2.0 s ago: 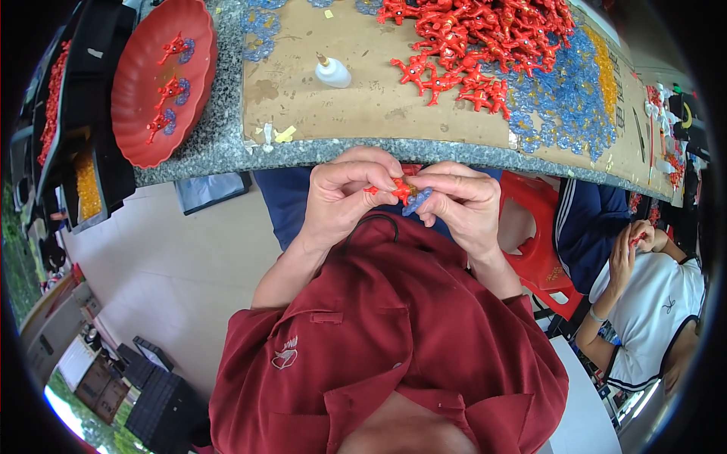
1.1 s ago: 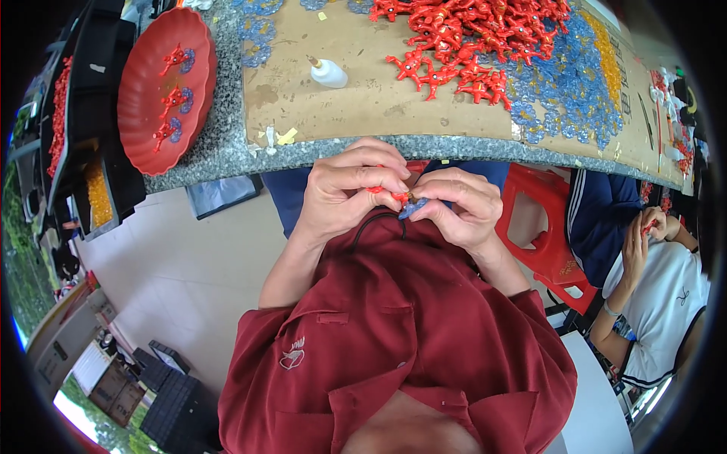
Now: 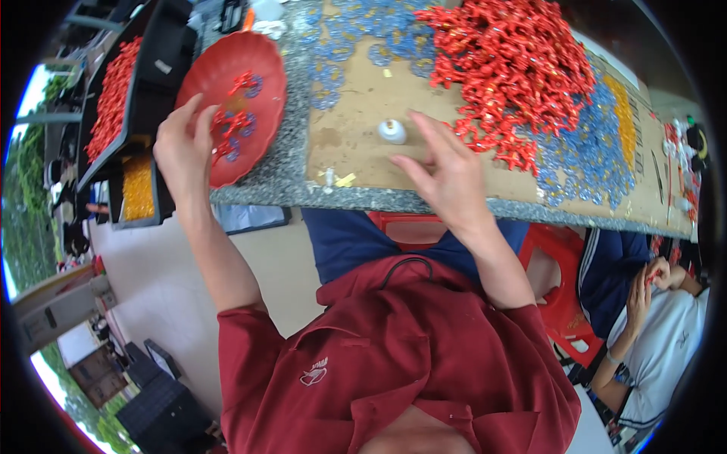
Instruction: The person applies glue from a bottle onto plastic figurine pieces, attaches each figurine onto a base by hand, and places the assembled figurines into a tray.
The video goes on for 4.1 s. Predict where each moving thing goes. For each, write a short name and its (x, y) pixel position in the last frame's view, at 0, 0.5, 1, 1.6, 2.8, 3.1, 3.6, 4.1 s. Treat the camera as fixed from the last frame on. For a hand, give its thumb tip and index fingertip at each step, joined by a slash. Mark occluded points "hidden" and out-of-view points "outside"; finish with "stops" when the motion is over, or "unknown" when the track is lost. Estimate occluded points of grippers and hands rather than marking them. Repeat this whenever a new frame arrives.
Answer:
white glue bottle: (392, 131) (520, 156) (498, 216) (481, 217) (416, 121) stops
red plastic figurine: hidden (459, 127) (408, 192) (405, 196) (345, 197) (322, 199) (341, 209) (399, 219)
translucent blue base: hidden hidden hidden hidden (319, 99) (315, 99) (370, 190) (425, 236)
left hand: (220, 112)/(208, 100) (460, 140)/(449, 114) (398, 190)/(412, 165) (395, 196)/(409, 166) (337, 207)/(343, 175) (315, 207)/(321, 176) (330, 214)/(344, 178) (391, 225)/(398, 201)
right hand: (405, 155)/(412, 118) (496, 161)/(521, 139) (471, 223)/(492, 190) (455, 226)/(471, 197) (429, 134)/(438, 106) (348, 111)/(329, 92) (380, 199)/(373, 173) (430, 239)/(425, 213)

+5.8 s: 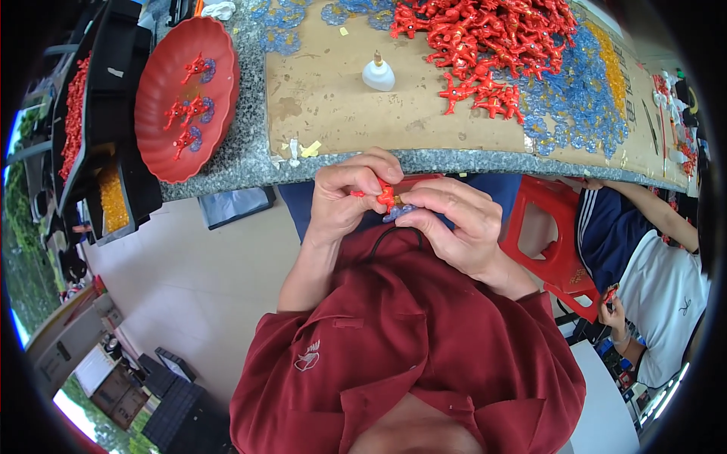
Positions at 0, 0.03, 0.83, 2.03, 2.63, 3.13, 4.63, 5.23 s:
white glue bottle: (378, 75) (378, 75) (378, 75) (473, 106) (445, 140) (449, 172) (452, 176) (397, 69)
red plastic figurine: (384, 196) (385, 197) (333, 177) (210, 96) stops
translucent blue base: (399, 211) (399, 212) (359, 186) (221, 97) stops
red plastic figurine: hidden hidden hidden (408, 29) (346, 149) (359, 162) (364, 173) (343, 168)
left hand: (381, 210)/(374, 192) (384, 211)/(377, 194) (324, 178)/(324, 158) (415, 40)/(398, 21) (345, 158)/(357, 132) (339, 159)/(364, 139) (347, 163)/(373, 146) (326, 165)/(343, 149)
right hand: (401, 219)/(411, 197) (402, 220)/(411, 198) (404, 187)/(406, 158) (452, 112)/(470, 87) (421, 151)/(440, 112) (424, 187)/(437, 145) (429, 188)/(440, 153) (390, 79)/(401, 53)

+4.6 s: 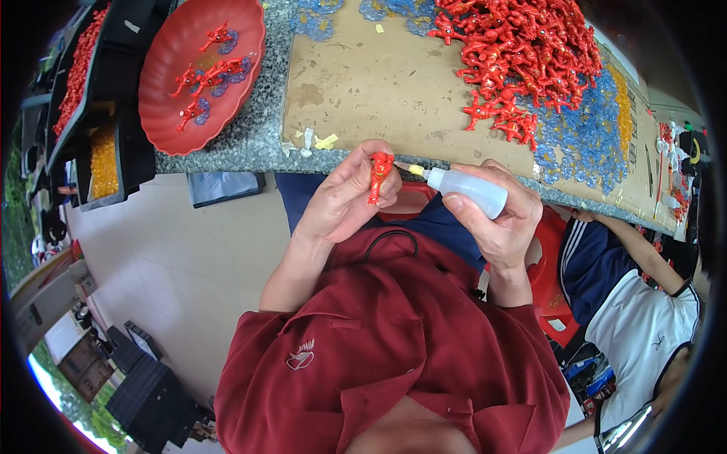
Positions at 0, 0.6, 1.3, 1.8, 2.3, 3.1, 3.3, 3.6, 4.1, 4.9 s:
white glue bottle: (469, 192) (427, 77) stops
red plastic figurine: (379, 175) (358, 167) (306, 152) (365, 154) (351, 166) (320, 200) (359, 194) (374, 202) (381, 211) (383, 219)
translucent blue base: hidden (319, 30) (328, 46) (397, 160) (407, 158) (369, 193) (400, 204) (407, 212) (405, 219) (399, 236)
left hand: (364, 162)/(391, 150) (341, 160)/(361, 147) (293, 156)/(307, 139) (347, 158)/(365, 142) (348, 175)/(357, 161) (320, 210)/(321, 191) (356, 203)/(359, 182) (374, 207)/(373, 190) (382, 214)/(380, 199) (387, 225)/(389, 215)
right hand: (443, 200)/(460, 168) (418, 86)/(433, 62) (341, 56)/(334, 34) (407, 172)/(395, 143) (414, 160)/(403, 134) (373, 200)/(365, 186) (399, 211)/(398, 193) (406, 217)/(405, 199) (403, 222)/(401, 200) (393, 241)/(402, 224)

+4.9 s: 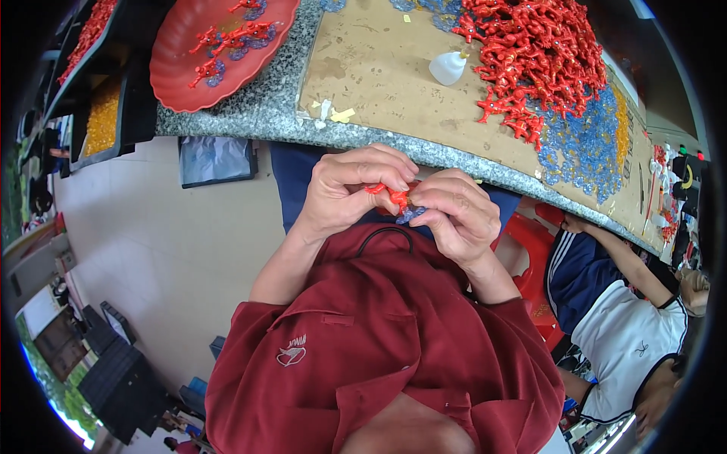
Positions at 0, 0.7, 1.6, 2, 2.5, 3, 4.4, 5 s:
white glue bottle: (448, 67) (448, 67) (464, 74) (523, 118) (454, 117) (456, 163) (466, 113) (376, 61)
red plastic figurine: (394, 196) (217, 65) (228, 62) stops
translucent blue base: (410, 213) (244, 66) (237, 70) stops
red plastic figurine: hidden hidden (467, 29) (457, 48) (417, 125) (370, 136) (368, 142) (344, 142)
left hand: (397, 203)/(402, 192) (228, 72)/(219, 49) (432, 35)/(427, 21) (441, 48)/(438, 39) (402, 112)/(410, 94) (351, 126)/(374, 109) (351, 141)/(381, 111) (329, 144)/(346, 119)
right hand: (404, 218)/(416, 199) (445, 149)/(453, 125) (452, 84)/(467, 63) (496, 115)/(517, 95) (427, 121)/(448, 91) (430, 170)/(450, 136) (441, 126)/(455, 93) (420, 49)/(417, 25)

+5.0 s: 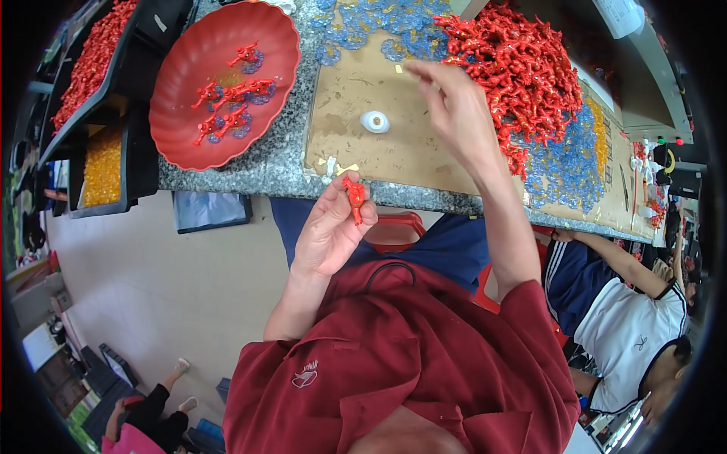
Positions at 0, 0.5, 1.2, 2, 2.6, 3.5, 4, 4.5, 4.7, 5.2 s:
white glue bottle: (375, 121) (375, 121) (375, 121) (375, 121) (375, 121) (375, 121) (375, 121) (389, 120) (442, 142) (472, 167)
red plastic figurine: (354, 197) (359, 201) (406, 194) (416, 210) (412, 223) (405, 230) (239, 106) (245, 104) stops
translucent blue base: (393, 49) (407, 98) (427, 190) (437, 218) (428, 241) (423, 242) (260, 115) hidden hidden hidden
translucent blue base: hidden hidden (434, 86) (434, 86) (434, 86) (434, 86) (434, 86) (434, 86) (434, 86) (439, 166)
left hand: (339, 198)/(352, 173) (342, 198)/(355, 181) (390, 190)/(406, 173) (410, 215)/(408, 200) (410, 235)/(408, 217) (398, 233)/(402, 219) (256, 104)/(238, 89) (345, 84)/(340, 72) (417, 82)/(407, 68) (425, 166)/(434, 157)
right hand: (414, 98)/(409, 74) (413, 115)/(410, 81) (436, 196)/(427, 165) (443, 216)/(435, 198) (424, 244)/(435, 224) (419, 241)/(427, 221) (431, 159)/(434, 139) (388, 140)/(399, 110) (432, 153)/(448, 127) (453, 166)/(465, 149)

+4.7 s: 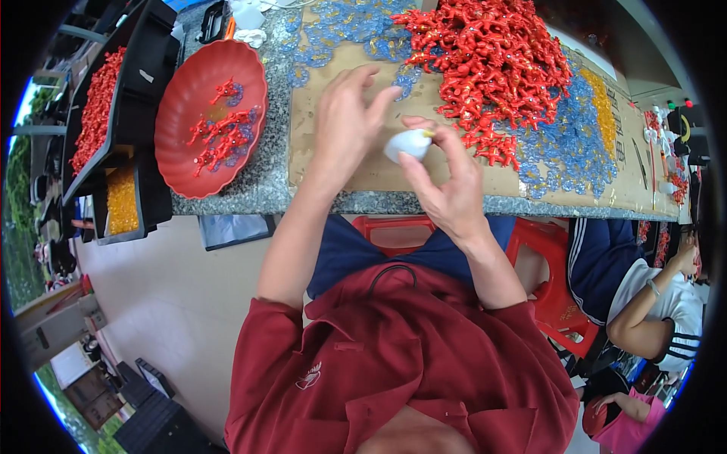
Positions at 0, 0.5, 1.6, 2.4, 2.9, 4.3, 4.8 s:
white glue bottle: (408, 145) (449, 165) (481, 171) (459, 222) (462, 224) (359, 133) (359, 133)
translucent blue base: (402, 87) (412, 170) (429, 136) (429, 136) (429, 136) (428, 169) (432, 220)
red plastic figurine: hidden hidden (444, 169) (385, 196) (388, 197) (394, 201) (404, 216)
left hand: (385, 87)/(374, 75) (401, 171)/(405, 161) (443, 190)/(439, 176) (367, 191)/(388, 185) (369, 194)/(392, 188) (377, 196)/(397, 185) (389, 215)/(411, 204)
right hand: (401, 157)/(413, 128) (429, 167)/(443, 147) (457, 179)/(474, 151) (440, 228)/(452, 199) (440, 233)/(452, 202) (428, 182)/(425, 154) (435, 225)/(427, 196)

